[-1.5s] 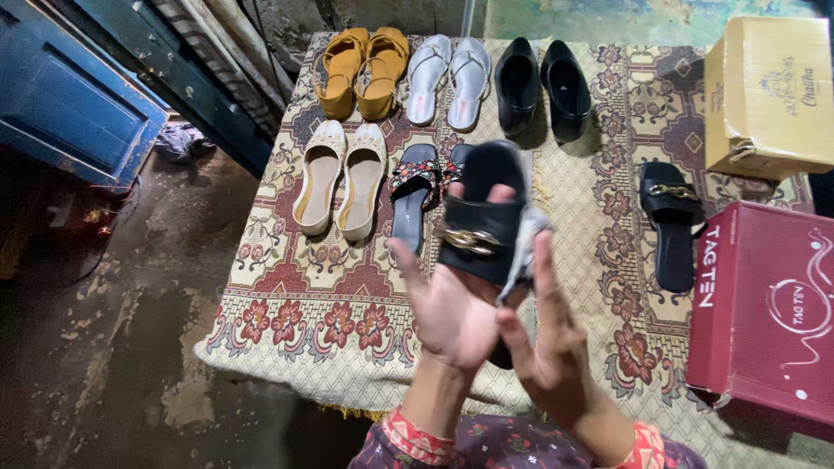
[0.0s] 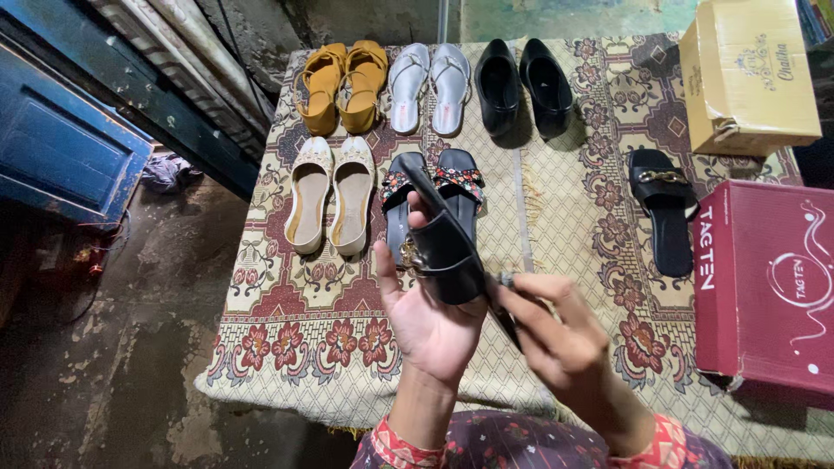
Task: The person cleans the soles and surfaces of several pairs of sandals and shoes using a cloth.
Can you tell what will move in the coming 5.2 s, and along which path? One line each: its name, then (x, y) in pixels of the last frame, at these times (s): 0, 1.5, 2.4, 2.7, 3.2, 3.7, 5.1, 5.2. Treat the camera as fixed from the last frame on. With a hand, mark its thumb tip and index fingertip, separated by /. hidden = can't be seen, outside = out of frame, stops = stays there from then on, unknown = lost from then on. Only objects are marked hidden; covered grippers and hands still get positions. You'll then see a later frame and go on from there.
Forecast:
black slide sandal with gold chain: (453, 250) (489, 265) (490, 284) (486, 275) (495, 274) (524, 273) (508, 262) (510, 262)
small stained cleaning cloth: (506, 281) (518, 251) hidden hidden (535, 290) (585, 296) (495, 267) (520, 290)
left hand: (376, 245)/(411, 199) (504, 280)/(494, 226) (470, 261)/(502, 254) (479, 272)/(515, 270) (423, 254)/(516, 231) (433, 254)/(541, 222) (391, 285)/(535, 218) (378, 289)/(523, 215)
right hand: (514, 314)/(498, 284) (557, 270)/(532, 253) (555, 306)/(517, 264) (558, 298)/(513, 255) (571, 312)/(541, 294) (596, 325)/(586, 313) (535, 321)/(510, 282) (557, 344)/(528, 304)

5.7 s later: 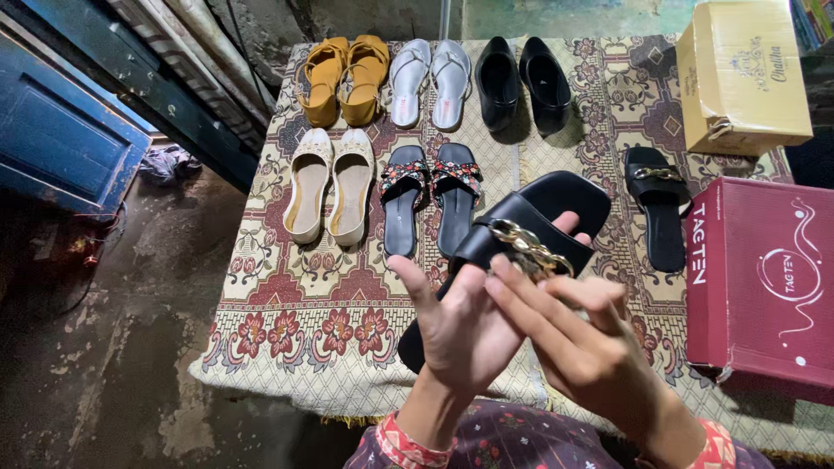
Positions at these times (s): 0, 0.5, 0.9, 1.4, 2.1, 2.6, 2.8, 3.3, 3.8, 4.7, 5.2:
black slide sandal with gold chain: (519, 242) (521, 255) (531, 248) (501, 274) (488, 280) (473, 285) (477, 246) (481, 218) (503, 229) (509, 225) (497, 255)
small stained cleaning cloth: (524, 268) (564, 312) (564, 313) (564, 314) (490, 313) (475, 282) (482, 296) (547, 249) (540, 215) (537, 249) (500, 204)
left hand: (385, 261)/(538, 204) (388, 254)/(533, 209) (494, 318)/(559, 247) (593, 377)/(580, 293) (559, 350)/(554, 276) (548, 338)/(549, 282) (529, 325)/(534, 285) (473, 262)/(471, 176) (495, 246)/(504, 190) (507, 270)/(501, 187) (541, 302)/(550, 253)
right hand: (532, 323)/(499, 278) (584, 332)/(571, 313) (517, 306)/(495, 263) (588, 317)/(595, 276) (535, 310)/(498, 272) (529, 302)/(491, 268) (528, 307)/(501, 281) (562, 277)/(564, 255) (558, 256)/(560, 236) (563, 280)/(553, 270) (555, 278)/(517, 217)

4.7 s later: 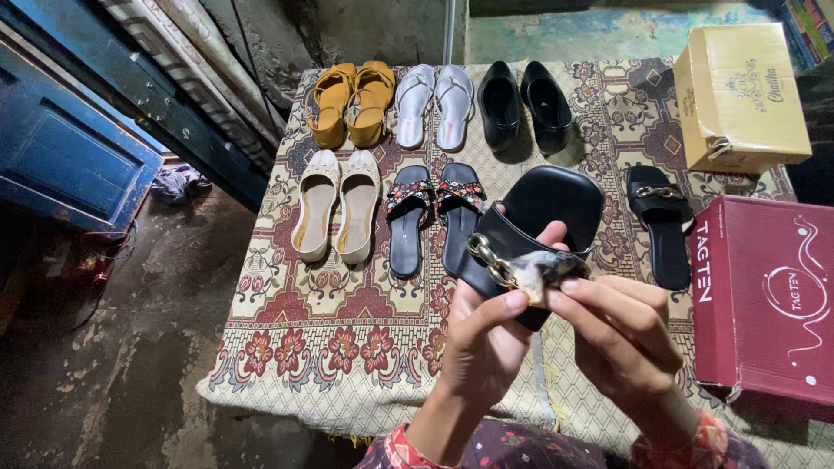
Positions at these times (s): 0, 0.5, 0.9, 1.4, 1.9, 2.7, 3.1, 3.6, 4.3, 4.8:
black slide sandal with gold chain: (519, 250) (507, 278) (506, 284) (524, 296) (545, 290) (565, 301) (586, 328) (637, 392) (641, 385) (642, 377)
small stained cleaning cloth: (547, 274) (510, 229) (566, 265) (573, 256) (658, 276) (663, 293) (712, 332) (721, 402) (654, 373) (584, 291)
left hand: (518, 295)/(510, 212) (552, 326)/(559, 276) (537, 288)/(533, 244) (587, 307)/(582, 303) (568, 285)/(564, 276) (574, 288)/(575, 277) (648, 354)/(651, 335) (704, 464)/(697, 443) outside/(634, 456) outside/(675, 450)
right hand: (573, 304)/(564, 294) (565, 302)/(527, 242) (599, 294)/(572, 283) (591, 311)/(578, 234) (635, 317)/(601, 291) (680, 308)/(675, 283) (735, 316)/(717, 293) (721, 380)/(692, 373) (663, 358)/(644, 343) (595, 289)/(584, 274)

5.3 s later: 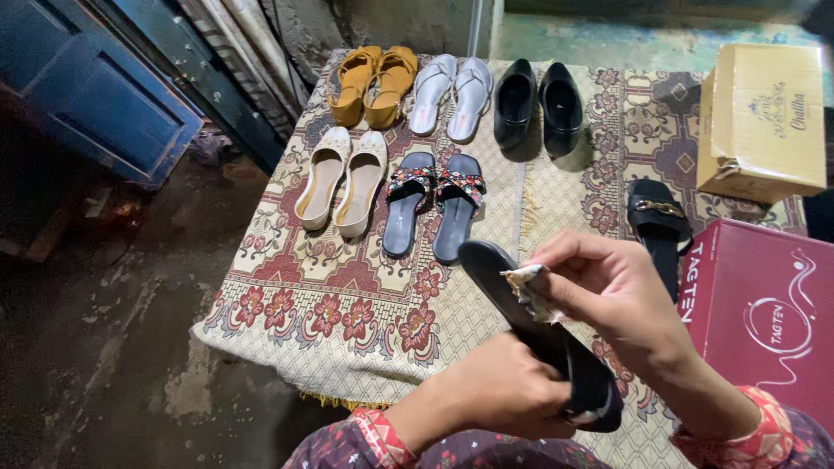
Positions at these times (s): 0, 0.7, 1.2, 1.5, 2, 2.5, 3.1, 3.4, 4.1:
black slide sandal with gold chain: (553, 344) (549, 314) (528, 326) (526, 336) (551, 348) (561, 354) (571, 358) (588, 358) (575, 317)
small stained cleaning cloth: (532, 292) (601, 320) (574, 324) (558, 331) (641, 272) (586, 333) (583, 367) (562, 331) (564, 326)
left hand: (567, 422)/(560, 400) (541, 358)/(538, 351) (494, 357)/(479, 362) (489, 358)/(474, 363) (508, 379)/(500, 377) (519, 377)/(512, 376) (527, 350)/(519, 348) (545, 351)/(536, 352) (555, 365)/(584, 361)
right hand: (542, 283)/(531, 273) (610, 311)/(598, 296) (593, 308)/(578, 293) (569, 320)/(556, 309) (649, 248)/(626, 223) (599, 345)/(575, 319) (605, 375)/(584, 359) (586, 342)/(565, 321) (569, 320)/(551, 298)

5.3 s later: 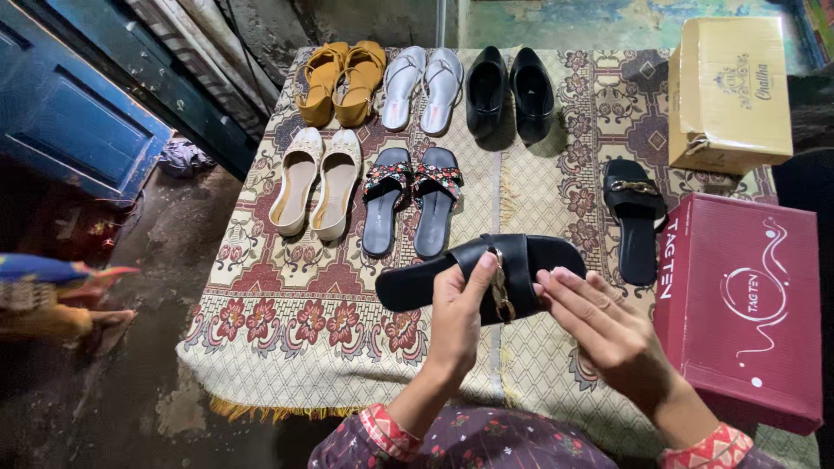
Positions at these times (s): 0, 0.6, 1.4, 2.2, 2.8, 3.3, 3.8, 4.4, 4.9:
black slide sandal with gold chain: (490, 276) (501, 286) (515, 259) (493, 261) (486, 259) (487, 245) (488, 249) (501, 262) (484, 276)
small stained cleaning cloth: (542, 289) (546, 265) (522, 261) (517, 285) (503, 275) (487, 302) (568, 327) (564, 275) (505, 218)
left hand: (486, 260)/(510, 269) (486, 258)/(518, 261) (469, 249)/(527, 222) (485, 288)/(535, 236) (477, 308)/(523, 241) (411, 287)/(493, 232) (435, 291)/(475, 220) (516, 292)/(499, 230) (540, 311)/(542, 274)
right hand: (575, 311)/(545, 285) (574, 282)/(550, 243) (565, 297)/(539, 257) (539, 312)/(528, 271) (531, 327)/(524, 265) (505, 340)/(495, 308) (568, 332)/(586, 308) (589, 318)/(579, 286) (544, 306)/(511, 240)

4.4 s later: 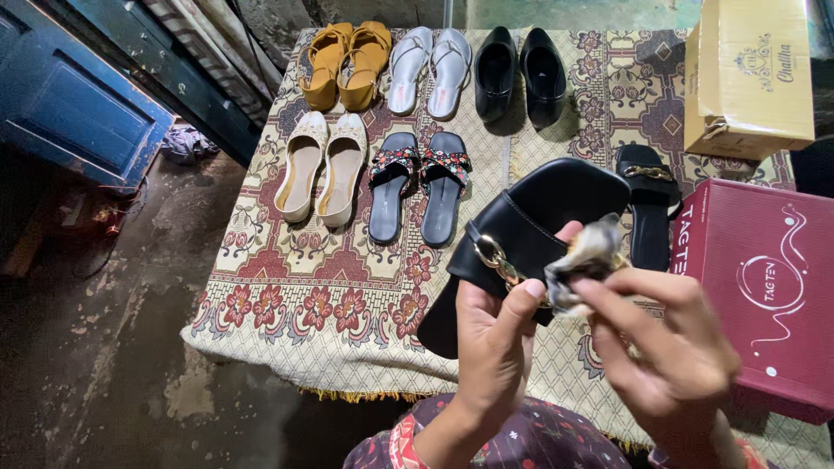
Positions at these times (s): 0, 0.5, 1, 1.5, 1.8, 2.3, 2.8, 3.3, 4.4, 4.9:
black slide sandal with gold chain: (519, 250) (499, 264) (501, 252) (509, 264) (513, 253) (502, 257) (466, 262) (460, 267) (459, 257) (459, 265)
small stained cleaning cloth: (584, 263) (522, 204) (554, 244) (536, 229) (562, 250) (544, 259) (567, 315) (519, 217) (444, 207) (453, 245)
left hand: (535, 281)/(515, 217) (557, 300)/(558, 263) (479, 268)/(512, 232) (473, 257)/(519, 233) (442, 235)/(516, 215) (481, 249)/(515, 218) (423, 242)/(445, 245) (420, 223)/(474, 228) (426, 217)/(469, 218) (423, 225)/(462, 236)
right hand: (608, 307)/(600, 275) (562, 295)/(529, 228) (587, 308)/(548, 271) (551, 317)/(532, 259) (584, 308)/(559, 268) (547, 291)/(547, 251) (561, 315)/(555, 284) (539, 241)/(530, 215) (449, 269)/(432, 227) (484, 285)/(452, 247)

